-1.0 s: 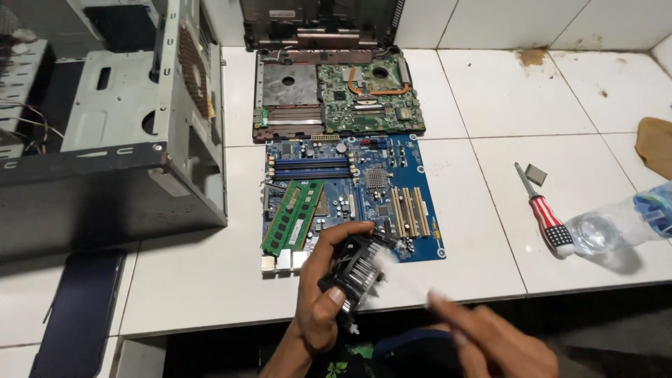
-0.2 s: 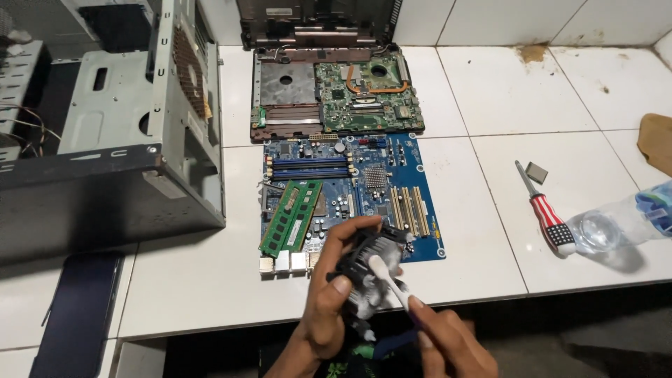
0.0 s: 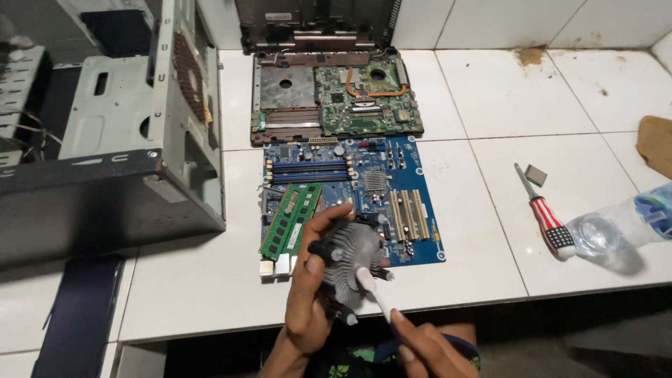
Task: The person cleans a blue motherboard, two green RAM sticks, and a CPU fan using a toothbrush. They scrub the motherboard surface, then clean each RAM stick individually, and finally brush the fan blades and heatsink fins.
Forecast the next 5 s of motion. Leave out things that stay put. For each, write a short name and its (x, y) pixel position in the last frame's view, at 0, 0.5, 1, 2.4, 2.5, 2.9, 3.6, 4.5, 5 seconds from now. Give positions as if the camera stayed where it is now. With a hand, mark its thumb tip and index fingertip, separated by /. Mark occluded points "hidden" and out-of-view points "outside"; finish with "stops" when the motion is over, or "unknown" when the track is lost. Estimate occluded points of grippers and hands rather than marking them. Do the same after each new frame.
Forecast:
round CPU fan with finned heatsink: (349, 265) (365, 280) (374, 282) (376, 279) (374, 277) (358, 271) (342, 245) (338, 259) (330, 253)
purple and white toothbrush: (388, 314) (411, 303) (411, 304) (403, 322) (404, 323) (402, 313) (375, 327) (387, 316) (377, 324)
left hand: (324, 261)/(354, 214) (334, 264)/(388, 233) (344, 263)/(399, 233) (340, 257)/(392, 227) (342, 257)/(393, 227) (311, 245)/(373, 215) (294, 254)/(332, 201) (293, 257)/(319, 213) (288, 258)/(314, 211)
right hand: (404, 342)/(391, 310) (427, 325)/(410, 301) (419, 318)/(408, 298) (430, 336)/(408, 317) (427, 338)/(405, 317) (413, 333)/(401, 312) (373, 370)/(379, 325) (395, 334)/(392, 304) (385, 344)/(381, 313)

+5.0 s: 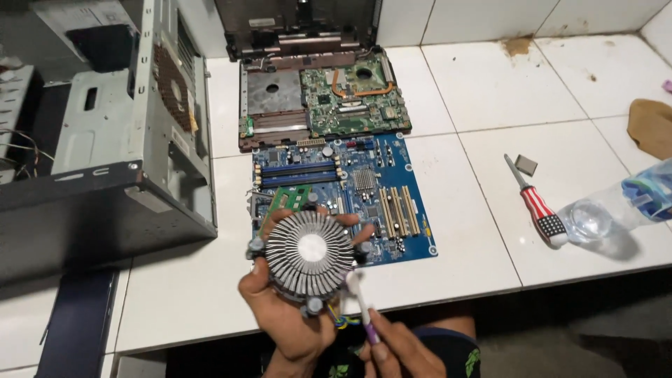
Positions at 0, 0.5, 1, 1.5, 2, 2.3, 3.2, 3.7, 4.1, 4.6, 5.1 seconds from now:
round CPU fan with finned heatsink: (310, 254) (309, 254) (313, 254) (319, 258) (339, 268) (328, 267) (334, 273) (347, 277) (356, 275) (342, 271) (347, 300)
purple and white toothbrush: (368, 321) (370, 321) (375, 321) (377, 315) (387, 291) (373, 315) (376, 318) (412, 318) (413, 330) (436, 318) (417, 269)
left hand: (267, 262)/(292, 214) (266, 263)/(291, 215) (272, 263)/(298, 215) (295, 271)/(316, 214) (303, 281)/(331, 219) (298, 279)/(325, 218) (316, 281)/(345, 232) (341, 299)/(365, 245) (342, 300)/(370, 245) (324, 283)/(346, 229) (298, 284)/(353, 239)
right hand: (376, 340)/(371, 310) (383, 338)/(374, 307) (392, 340)/(381, 310) (389, 354)/(385, 312) (394, 328)/(391, 288) (384, 346)/(378, 312) (398, 349)/(387, 312) (447, 355)/(423, 309) (451, 353)/(423, 313) (463, 344)/(451, 314) (414, 303)/(422, 282)

